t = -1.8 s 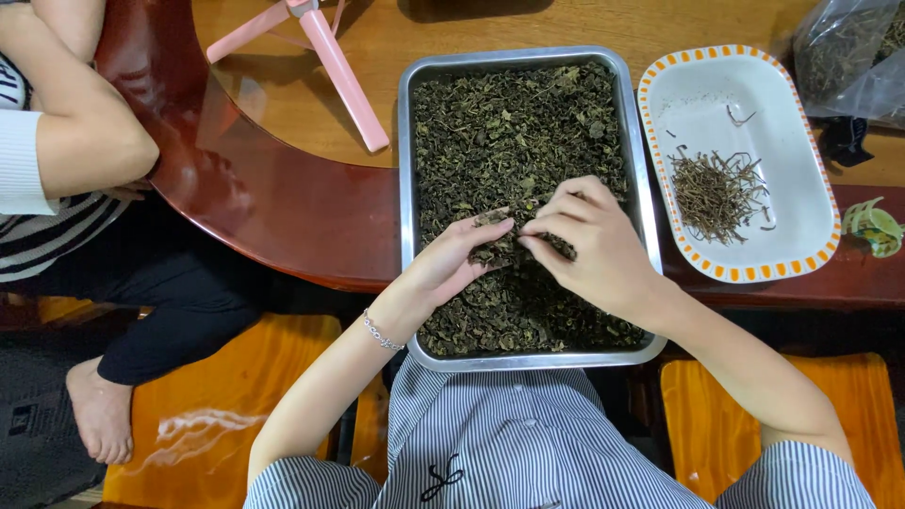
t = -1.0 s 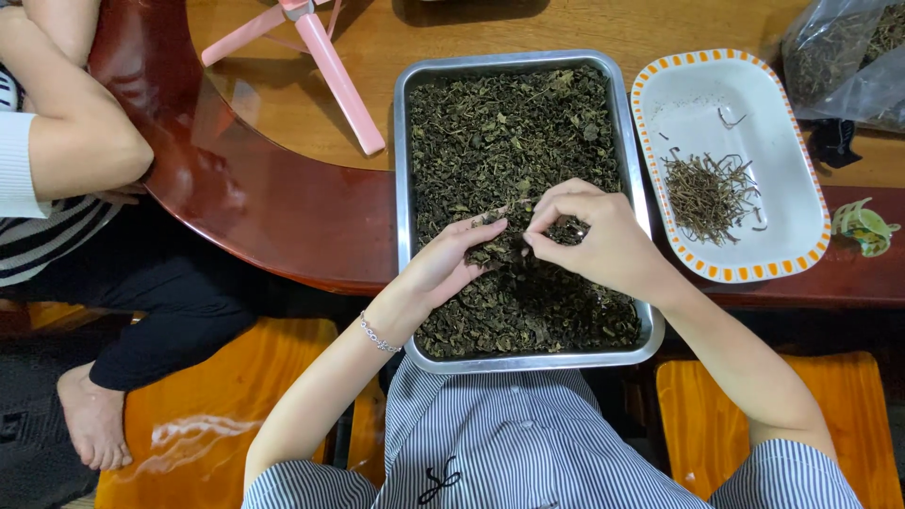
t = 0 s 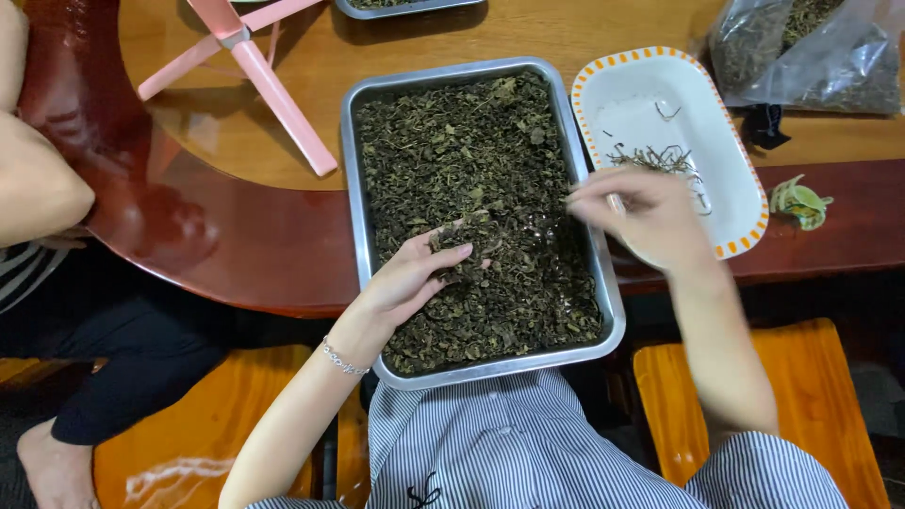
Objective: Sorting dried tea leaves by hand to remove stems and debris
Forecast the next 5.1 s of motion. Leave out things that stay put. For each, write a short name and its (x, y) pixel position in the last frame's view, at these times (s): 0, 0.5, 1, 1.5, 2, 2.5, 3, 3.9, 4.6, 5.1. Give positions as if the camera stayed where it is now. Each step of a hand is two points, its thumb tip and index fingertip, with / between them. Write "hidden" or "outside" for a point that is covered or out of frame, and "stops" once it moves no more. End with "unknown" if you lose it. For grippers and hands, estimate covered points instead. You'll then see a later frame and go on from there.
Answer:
handful of dried tea leaves: (464, 249) (461, 260) (453, 256) (457, 261) (448, 264) (450, 263) (459, 263) (465, 265) hidden hidden
left hand: (473, 248)/(475, 226) (458, 226)/(451, 231) (439, 217)/(477, 224) (417, 205)/(490, 221) (410, 204)/(493, 216) (399, 202)/(492, 216) (406, 202)/(490, 220) (465, 241)/(493, 213) (473, 320)/(468, 238) (478, 335)/(472, 249)
right hand: (572, 208)/(575, 194) (601, 196)/(603, 191) (478, 257)/(474, 249) (475, 255)/(467, 250) (455, 278)/(460, 269) (457, 278)/(463, 268) (476, 249)/(475, 245) (610, 184)/(607, 180) (620, 269)/(605, 234) (525, 330)/(503, 240)

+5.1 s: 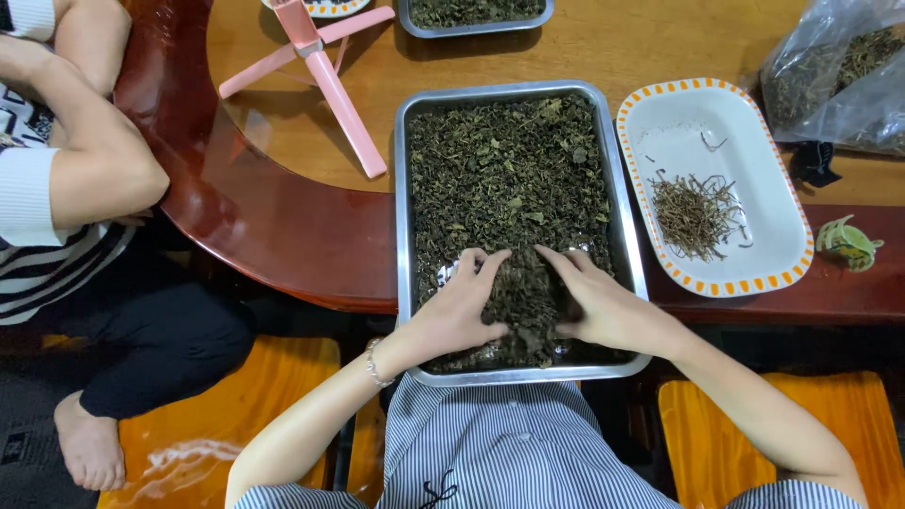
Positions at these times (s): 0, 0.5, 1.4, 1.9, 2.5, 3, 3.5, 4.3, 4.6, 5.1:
handful of dried tea leaves: (526, 293) (517, 247) (547, 243) (562, 235) (541, 251) (504, 261) (502, 277) stops
left hand: (505, 338)/(507, 254) (511, 278)/(504, 218) (510, 259)/(513, 229) (517, 236)/(519, 219) (503, 230)/(534, 220) (483, 233)/(515, 223) (492, 242)/(522, 236) (496, 240)/(528, 236) (497, 244)/(528, 239) (510, 241)/(529, 240)
right hand: (551, 339)/(537, 249) (546, 282)/(529, 230) (564, 217)/(542, 207) (584, 212)/(561, 195) (566, 221)/(541, 209) (567, 234)/(537, 232) (508, 269)/(502, 259) (523, 246)/(524, 240) (521, 233)/(523, 235) (519, 233)/(522, 232)

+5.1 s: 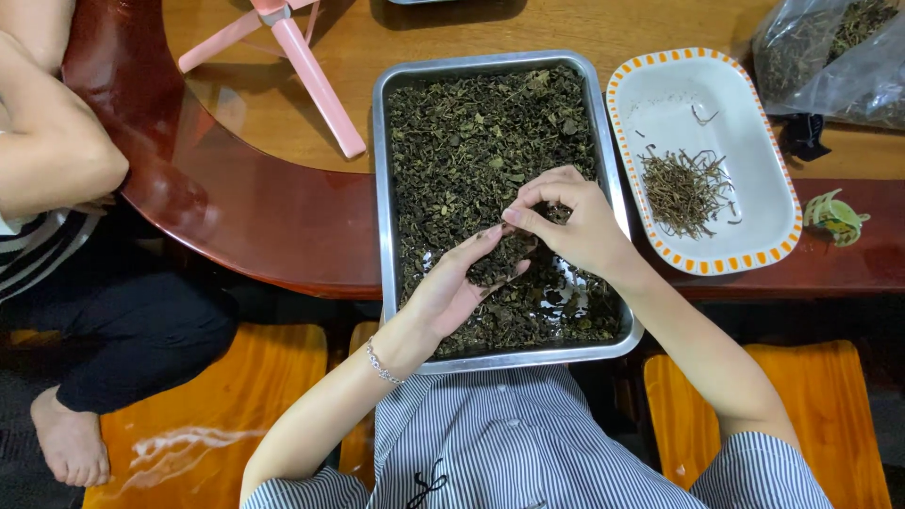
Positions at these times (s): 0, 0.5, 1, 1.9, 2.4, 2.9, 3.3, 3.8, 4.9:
handful of dried tea leaves: (499, 260) (498, 264) (491, 267) (489, 261) (489, 255) (479, 261) (480, 268) (472, 270) (489, 269)
left hand: (500, 224)/(519, 223) (501, 231)/(511, 231) (493, 237)/(499, 238) (493, 229)/(500, 230) (469, 215)/(518, 202) (469, 225)/(512, 217) (470, 222)/(497, 223) (473, 227)/(510, 219) (481, 225)/(517, 231)
right hand: (508, 216)/(512, 215) (521, 222)/(518, 220) (505, 232)/(516, 232) (613, 176)/(615, 181) (663, 209)/(652, 176) (484, 253)/(486, 250) (476, 256)/(479, 251) (469, 255)/(484, 253) (492, 256)/(495, 253)

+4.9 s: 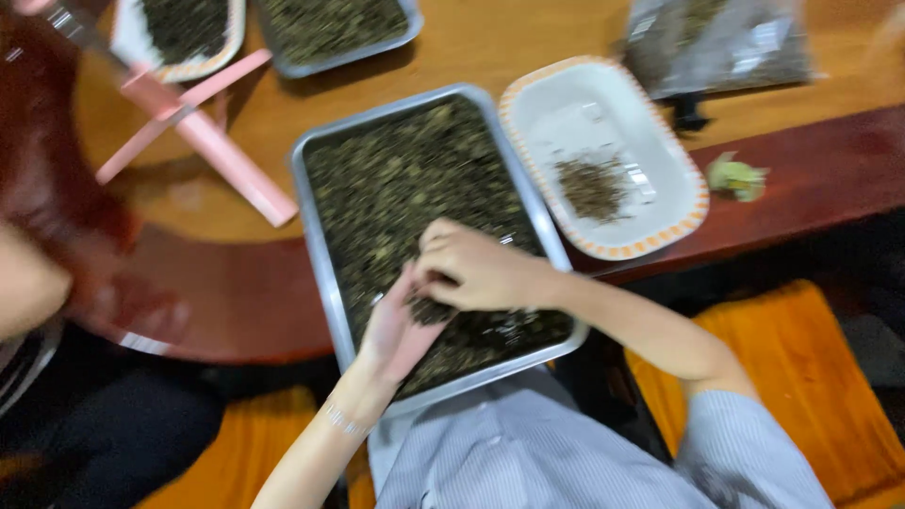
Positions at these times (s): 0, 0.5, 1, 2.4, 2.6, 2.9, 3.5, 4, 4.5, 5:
left hand: (412, 264)/(445, 262) (403, 257)/(449, 251) (415, 268)/(442, 246) (392, 259)/(441, 239) (393, 259)/(441, 239) (391, 257)/(444, 240) (437, 290)/(448, 243) (406, 268)/(442, 245) (376, 258)/(438, 239) (366, 258)/(437, 234)
right hand: (424, 293)/(426, 290) (435, 268)/(437, 262) (444, 255)/(444, 251) (445, 278)/(436, 267) (443, 290)/(431, 275) (449, 273)/(447, 269) (456, 254)/(452, 254) (441, 288)/(437, 280) (434, 317)/(427, 308) (455, 284)/(451, 277)

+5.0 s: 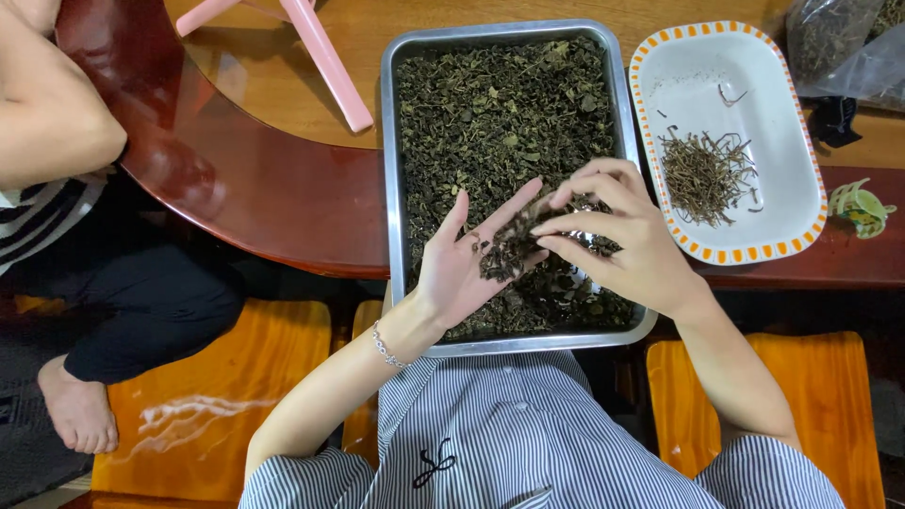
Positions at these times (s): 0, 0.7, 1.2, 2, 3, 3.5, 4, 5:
left hand: (457, 188)/(535, 183) (489, 309)/(483, 222) (518, 273)/(531, 235) (522, 272)/(532, 254) (533, 263)/(527, 259) (556, 259)/(545, 259) (543, 246)/(532, 250) (499, 296)/(516, 216)
right hand: (546, 242)/(543, 233) (591, 281)/(588, 232) (566, 265)/(556, 248) (539, 271)/(542, 267) (591, 257)/(584, 250) (567, 263)/(561, 252) (678, 203)/(671, 197) (532, 263)/(525, 236)

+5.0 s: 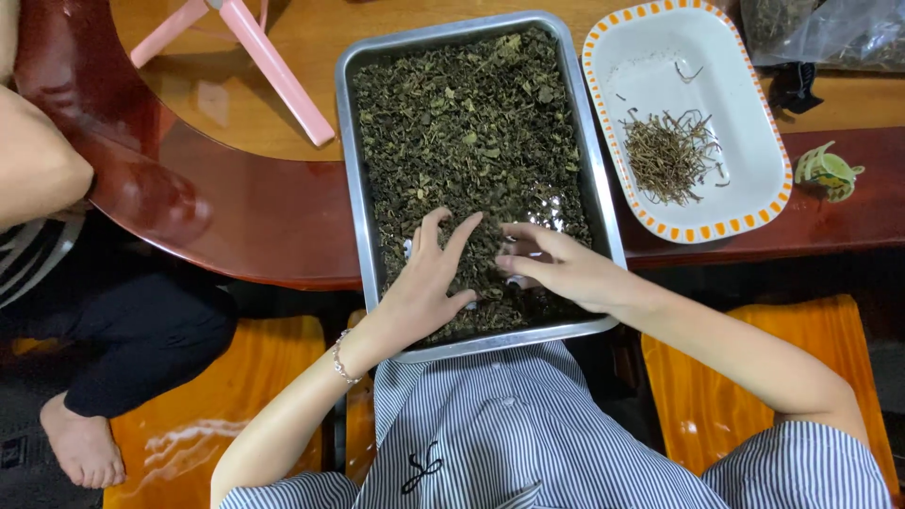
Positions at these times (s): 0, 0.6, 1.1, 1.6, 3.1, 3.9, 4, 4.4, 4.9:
handful of dried tea leaves: (485, 263) (491, 236) (527, 233) (522, 235) (512, 251) hidden hidden hidden hidden
left hand: (473, 296)/(481, 215) (464, 252)/(483, 202) (474, 245)/(492, 208) (502, 243)/(507, 242) (496, 227)/(484, 225) (496, 234)/(494, 230) stops
right hand: (503, 260)/(496, 233) (533, 220)/(517, 214) (541, 205)/(512, 200) (536, 209)/(514, 210) (514, 233)/(488, 218) (507, 236)/(511, 237) (504, 238)/(510, 237) stops

